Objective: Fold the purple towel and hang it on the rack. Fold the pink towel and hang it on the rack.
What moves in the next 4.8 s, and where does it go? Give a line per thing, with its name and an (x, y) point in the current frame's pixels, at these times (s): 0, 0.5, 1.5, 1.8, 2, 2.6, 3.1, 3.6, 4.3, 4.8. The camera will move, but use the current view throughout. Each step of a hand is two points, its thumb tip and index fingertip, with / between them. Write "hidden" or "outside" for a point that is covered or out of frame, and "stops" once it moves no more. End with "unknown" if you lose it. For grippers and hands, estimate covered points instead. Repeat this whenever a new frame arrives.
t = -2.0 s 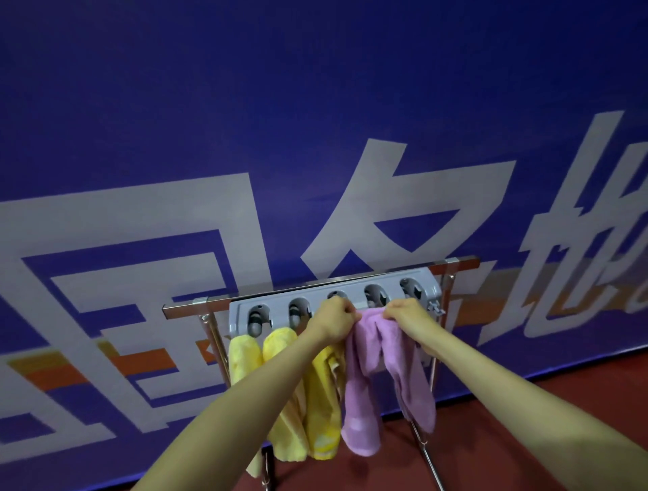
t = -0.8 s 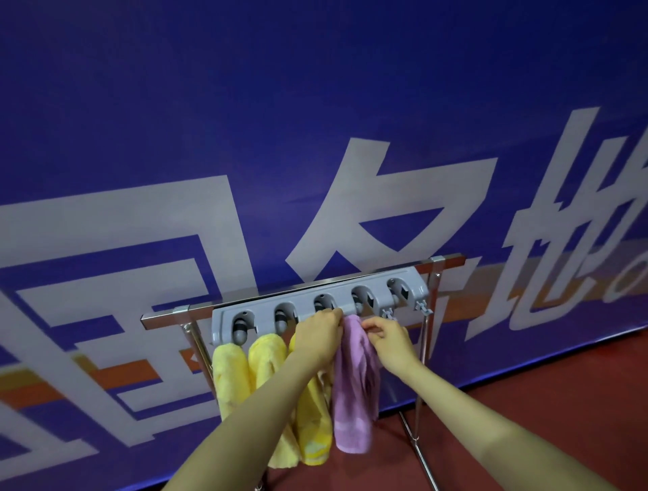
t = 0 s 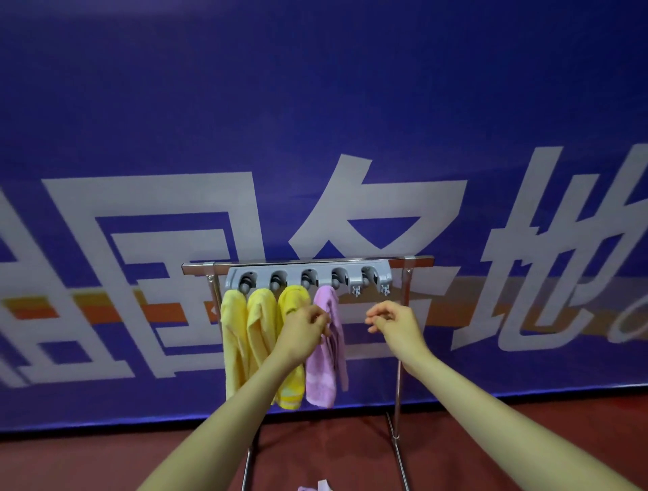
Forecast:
pink towel: (322, 486) (322, 486) (322, 486) (322, 486) (322, 486) (322, 486) outside outside outside outside
left hand: (321, 317)/(328, 325) (311, 348)/(322, 356) outside outside outside outside outside outside outside outside
right hand: (378, 319)/(368, 318) (377, 350)/(368, 350) outside outside outside outside outside outside outside outside

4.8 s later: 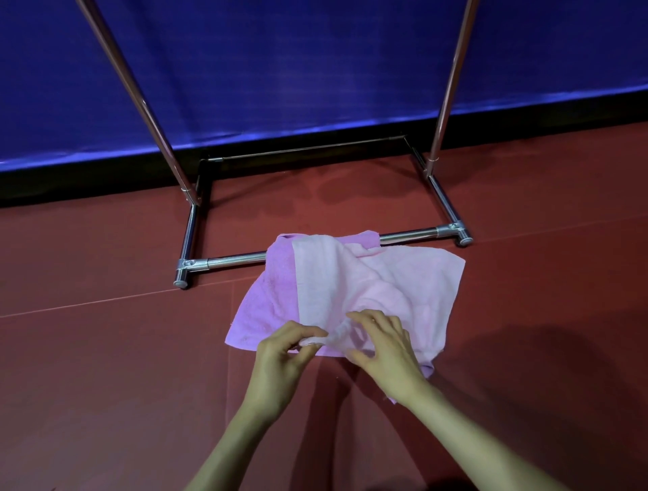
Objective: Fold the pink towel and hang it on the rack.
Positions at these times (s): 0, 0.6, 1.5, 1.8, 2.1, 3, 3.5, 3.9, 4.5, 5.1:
left hand: (318, 342)/(330, 338) (308, 331)/(312, 330) unknown
right hand: (345, 349)/(347, 311) (358, 330)/(352, 334) unknown

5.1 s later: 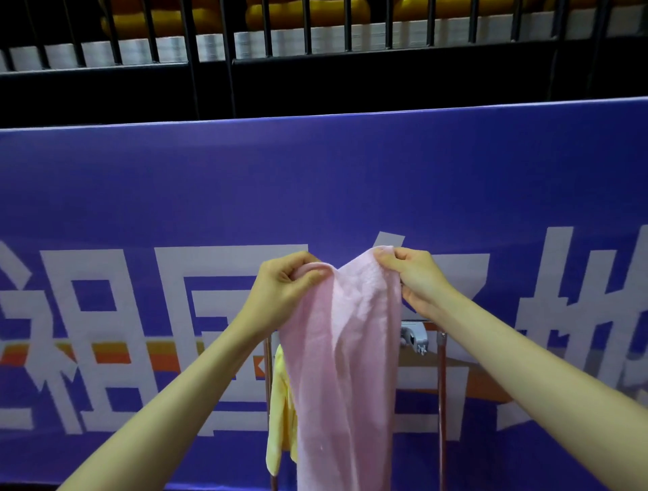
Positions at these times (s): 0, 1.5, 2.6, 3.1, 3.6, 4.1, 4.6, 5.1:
pink towel: (346, 370) (359, 398) (355, 393) (355, 390) (387, 392) (370, 406) (349, 411) (377, 414)
left hand: (324, 270)/(330, 278) (315, 306)/(312, 299) (311, 289)/(308, 292) (332, 304)/(326, 300) (348, 325)/(361, 323) (368, 311)/(353, 311) (358, 320)/(341, 320) (345, 341)/(331, 332)
right hand: (373, 254)/(366, 257) (382, 304)/(394, 299) (380, 283)/(379, 287) (389, 273)/(385, 280) (386, 277)/(383, 285) (401, 301)/(388, 305) (367, 318)/(369, 321) (372, 322)/(378, 325)

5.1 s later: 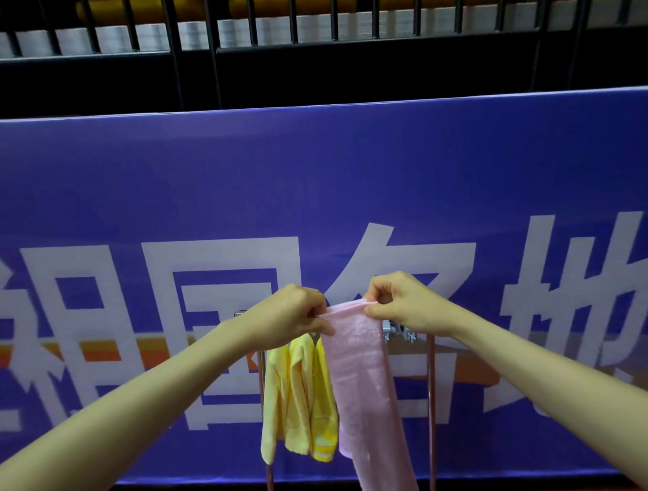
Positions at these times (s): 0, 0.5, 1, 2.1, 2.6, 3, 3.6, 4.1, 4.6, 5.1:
pink towel: (368, 397) (354, 389) (344, 388) (361, 370) (320, 305) (312, 301) (348, 303) (350, 318) (376, 340) (388, 345)
left hand: (336, 329)/(322, 321) (345, 301)/(337, 290) (339, 285)/(325, 270) (348, 364)/(355, 377) (328, 270)/(322, 282) (343, 250)/(334, 259) (342, 274)/(331, 288) (340, 270)/(345, 288) (369, 295)/(366, 310) (375, 314)/(372, 328)
right hand: (362, 309)/(368, 312) (375, 299)/(374, 287) (360, 273)/(358, 280) (425, 220)/(418, 222) (438, 301)/(438, 304) (369, 284)/(364, 274) (363, 272)/(370, 272) (373, 304)/(371, 303) (382, 305)/(386, 313) (391, 316)/(398, 324)

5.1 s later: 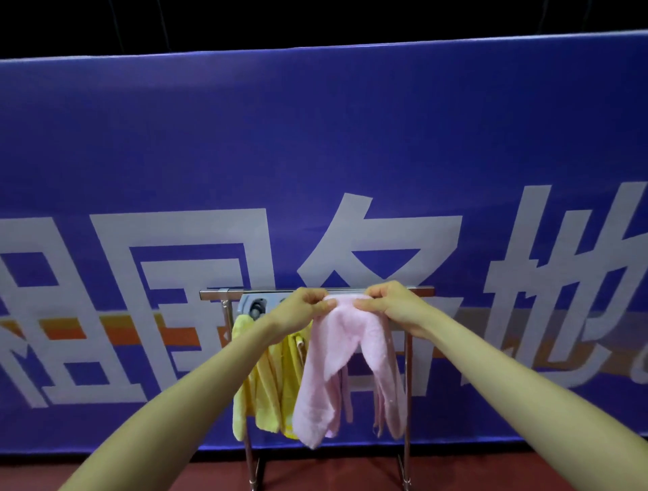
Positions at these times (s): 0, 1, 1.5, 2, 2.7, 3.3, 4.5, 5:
pink towel: (347, 336) (372, 363) (356, 360) (358, 375) (355, 379) (355, 376) (362, 364) (362, 364)
left hand: (335, 301)/(331, 316) (356, 315)/(353, 320) (343, 308)/(341, 317) (351, 313)/(343, 318) (347, 324)/(344, 331) (341, 312)/(341, 308) (302, 355)/(311, 366) (338, 383)/(344, 404)
right hand: (352, 304)/(359, 313) (374, 307)/(369, 307) (367, 309)/(367, 310) (367, 312)/(365, 313) (367, 313)/(367, 311) (371, 314)/(368, 315) (354, 356)/(350, 352) (394, 391)/(388, 388)

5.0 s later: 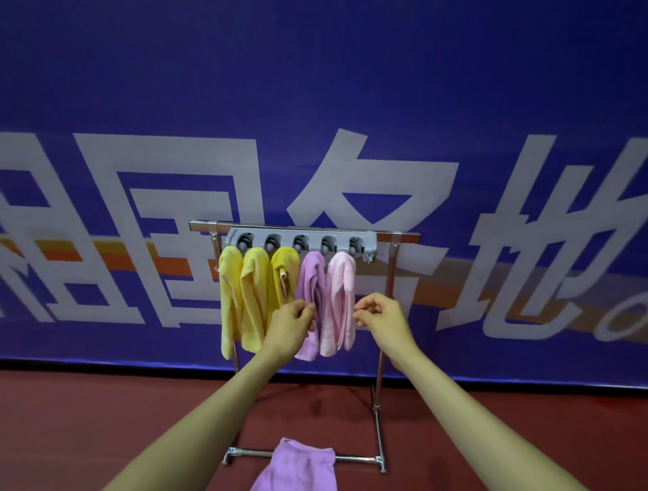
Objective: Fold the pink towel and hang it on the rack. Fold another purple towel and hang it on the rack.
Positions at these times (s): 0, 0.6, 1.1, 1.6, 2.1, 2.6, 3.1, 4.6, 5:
purple towel: (299, 470) (299, 470) (299, 470) (299, 470) (299, 470) outside outside outside outside
left hand: (310, 304)/(313, 322) (270, 374)/(278, 380) (269, 463)/(275, 468) outside outside outside outside outside/(278, 480) outside/(298, 485)
right hand: (361, 316)/(355, 312) (321, 362)/(317, 358) (319, 454)/(313, 452) (323, 489)/(317, 486) outside outside outside (313, 472)/(311, 474) (313, 472)/(318, 472)

